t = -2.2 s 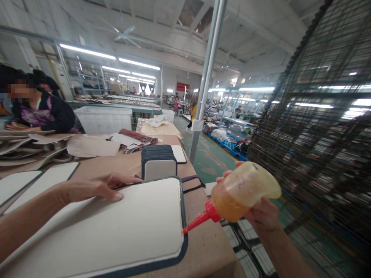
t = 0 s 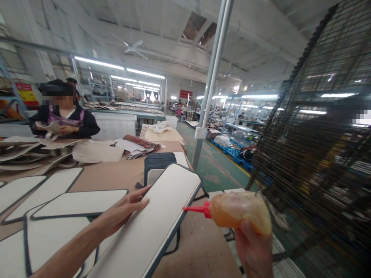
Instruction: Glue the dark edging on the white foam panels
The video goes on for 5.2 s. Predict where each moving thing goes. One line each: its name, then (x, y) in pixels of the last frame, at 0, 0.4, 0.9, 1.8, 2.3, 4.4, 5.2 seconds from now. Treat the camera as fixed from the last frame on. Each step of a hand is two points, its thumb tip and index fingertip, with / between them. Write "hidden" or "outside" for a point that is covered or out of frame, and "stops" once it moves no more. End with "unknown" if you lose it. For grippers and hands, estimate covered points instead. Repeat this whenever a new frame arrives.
glue squeeze bottle with red nozzle: (237, 212) (233, 214) (226, 220) (209, 241) (212, 241) (194, 187) (197, 188)
white foam panel with dark edging: (152, 224) (149, 226) (145, 227) (137, 227) (131, 221) (145, 219) (136, 221)
left hand: (151, 199)/(151, 187) (150, 198)/(148, 187) (146, 197)/(145, 186) (139, 193)/(139, 184) (129, 191)/(123, 184) (135, 207)/(133, 188) (124, 208)/(122, 191)
right hand: (243, 213)/(249, 195) (238, 217)/(243, 196) (229, 225)/(234, 197) (213, 253)/(216, 208) (221, 243)/(211, 216) (196, 193)/(207, 178) (197, 199)/(206, 184)

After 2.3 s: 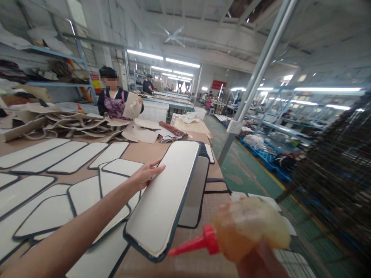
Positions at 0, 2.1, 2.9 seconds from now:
glue squeeze bottle with red nozzle: (246, 229) (230, 177) (233, 179)
white foam panel with dark edging: (167, 191) (179, 192) (172, 191)
left hand: (168, 167)/(162, 160) (175, 180)/(170, 165) (166, 177)/(161, 165)
right hand: (258, 233)/(246, 207) (232, 183)/(244, 172) (233, 188)/(242, 177)

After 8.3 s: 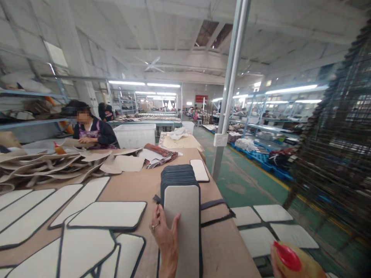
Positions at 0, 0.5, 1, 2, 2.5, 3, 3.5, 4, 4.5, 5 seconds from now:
glue squeeze bottle with red nozzle: hidden (308, 261) outside outside outside outside outside outside outside outside
white foam panel with dark edging: (181, 228) (189, 236) outside outside outside outside outside outside (176, 271) (191, 258)
left hand: (173, 212)/(161, 204) (176, 215)/(171, 206) (230, 268)/outside outside (220, 267)/outside (209, 244)/(205, 253) (205, 232)/(204, 236) (199, 224)/(200, 228) (195, 215)/(193, 213) (196, 215)/(190, 213)

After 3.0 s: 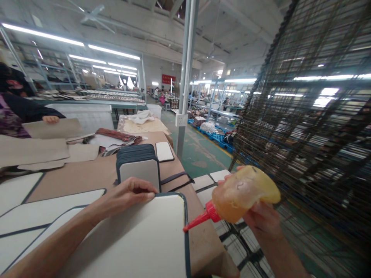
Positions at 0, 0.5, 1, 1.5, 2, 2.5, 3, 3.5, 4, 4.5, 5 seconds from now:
glue squeeze bottle with red nozzle: (242, 194) (240, 197) (241, 197) (242, 195) (235, 187) (226, 183) (221, 187) (220, 192) (229, 199) (237, 208) (243, 214)
white foam panel with dark edging: (119, 243) (120, 239) (120, 237) (130, 221) (146, 208) (144, 205) (138, 210) (131, 215) (143, 212) (151, 212) (157, 206)
left hand: (157, 195)/(155, 203) (154, 189)/(155, 193) (151, 185)/(153, 189) (148, 181)/(148, 181) (149, 180)/(146, 182) (146, 179)/(143, 183) (144, 179)/(140, 185) (146, 176)/(141, 180) (159, 170)/(152, 171) (165, 164)/(157, 167) (162, 157)/(164, 161)
right hand: (251, 199)/(239, 172) (251, 201)/(240, 171) (251, 201)/(241, 172) (251, 198)/(244, 172) (241, 189)/(247, 170) (231, 185)/(236, 168) (226, 188)/(231, 170) (224, 196)/(228, 174) (236, 204)/(234, 181) (245, 216)/(239, 188) (253, 222)/(240, 192)

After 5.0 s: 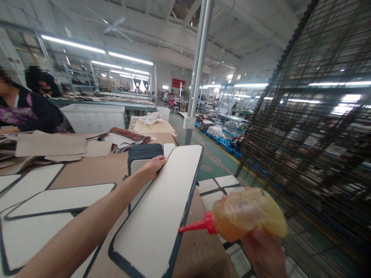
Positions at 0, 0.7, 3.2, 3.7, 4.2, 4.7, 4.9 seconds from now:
glue squeeze bottle with red nozzle: (246, 215) (249, 219) (241, 213) (236, 216) (293, 188) (273, 179) (270, 180)
white foam panel with dark edging: (164, 201) (169, 191) (208, 183) (192, 189) (177, 200) (165, 208) (163, 209)
right hand: (255, 222)/(245, 194) (256, 228)/(244, 198) (257, 217)/(246, 206) (251, 221)/(238, 212) (313, 186)/(298, 174) (287, 181)/(274, 162) (286, 182)/(271, 160)

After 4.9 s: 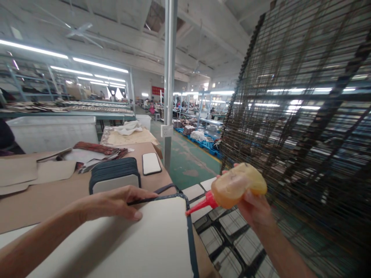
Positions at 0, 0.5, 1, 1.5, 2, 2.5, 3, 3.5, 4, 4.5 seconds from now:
glue squeeze bottle with red nozzle: (236, 186) (237, 195) (240, 203) (243, 212) (243, 215) (245, 216) (238, 214) (230, 214) (223, 218) (219, 226)
white foam panel with dark edging: (122, 246) (108, 255) (100, 265) (95, 267) (89, 265) (102, 251) (121, 242) (132, 239) (132, 241) (131, 244)
left hand: (146, 219)/(166, 206) (141, 219)/(160, 209) (135, 218)/(157, 211) (133, 218)/(156, 203) (128, 215)/(150, 200) (127, 210)/(146, 192) (134, 209)/(149, 192) (139, 206)/(149, 190) (140, 203)/(147, 188) (141, 198)/(148, 186)
right hand: (247, 187)/(236, 164) (248, 197)/(237, 172) (252, 210)/(239, 172) (253, 220)/(239, 178) (255, 224)/(241, 180) (252, 225)/(252, 192) (243, 216)/(251, 193) (234, 217)/(245, 193) (227, 222)/(235, 193) (223, 230)/(229, 195)

